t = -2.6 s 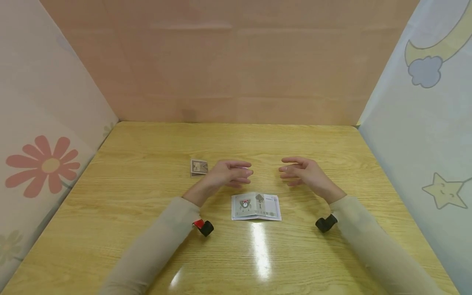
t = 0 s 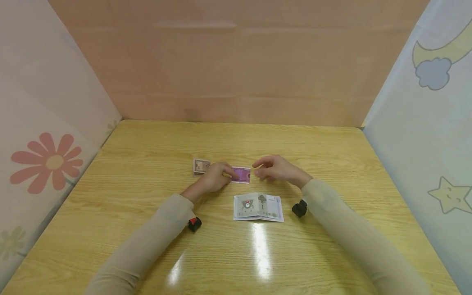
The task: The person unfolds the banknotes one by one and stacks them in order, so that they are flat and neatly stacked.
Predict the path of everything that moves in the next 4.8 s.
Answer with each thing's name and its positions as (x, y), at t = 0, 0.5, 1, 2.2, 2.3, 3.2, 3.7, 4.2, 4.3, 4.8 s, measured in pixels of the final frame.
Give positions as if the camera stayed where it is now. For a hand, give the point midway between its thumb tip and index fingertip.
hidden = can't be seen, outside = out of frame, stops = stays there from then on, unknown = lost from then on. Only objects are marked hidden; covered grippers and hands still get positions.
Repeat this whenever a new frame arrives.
purple banknote: (241, 175) (241, 175) (241, 175) (242, 175) (242, 174) (251, 170) (254, 172) (255, 176) (255, 177) (249, 174)
left hand: (238, 181) (238, 181) (238, 181) (238, 180) (237, 178) (245, 167) (251, 168) (253, 170) (252, 170) (245, 167)
right hand: (258, 171) (253, 171) (253, 171) (253, 170) (254, 169) (265, 164) (268, 166) (264, 161) (261, 163) (265, 164)

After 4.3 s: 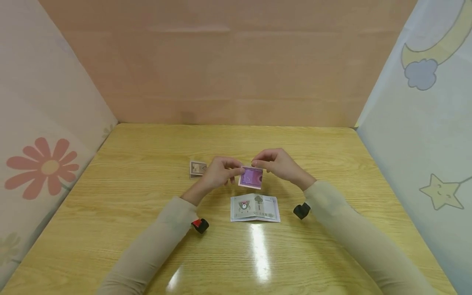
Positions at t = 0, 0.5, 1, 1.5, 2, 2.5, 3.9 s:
purple banknote: (251, 178) (245, 175) (253, 175) (254, 176) (256, 183) (256, 194) (255, 207)
left hand: (248, 171) (241, 169) (240, 168) (240, 173) (241, 178) (244, 189) (242, 203)
right hand: (257, 164) (260, 165) (269, 173) (274, 173) (275, 178) (274, 191) (273, 203)

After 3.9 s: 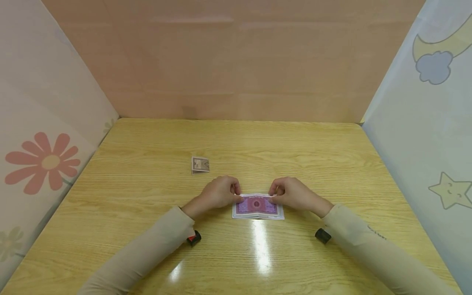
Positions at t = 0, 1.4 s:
left hand: (244, 200) (240, 158)
right hand: (275, 201) (274, 161)

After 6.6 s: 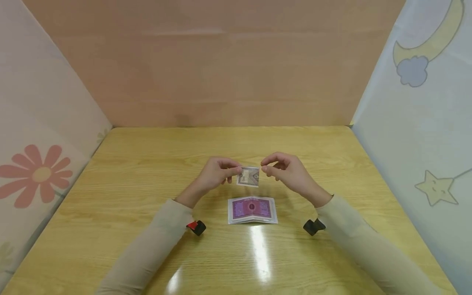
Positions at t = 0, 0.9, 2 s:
small brown banknote: (249, 176) (250, 180) (250, 207)
left hand: (246, 171) (238, 174) (237, 204)
right hand: (266, 166) (269, 176) (268, 203)

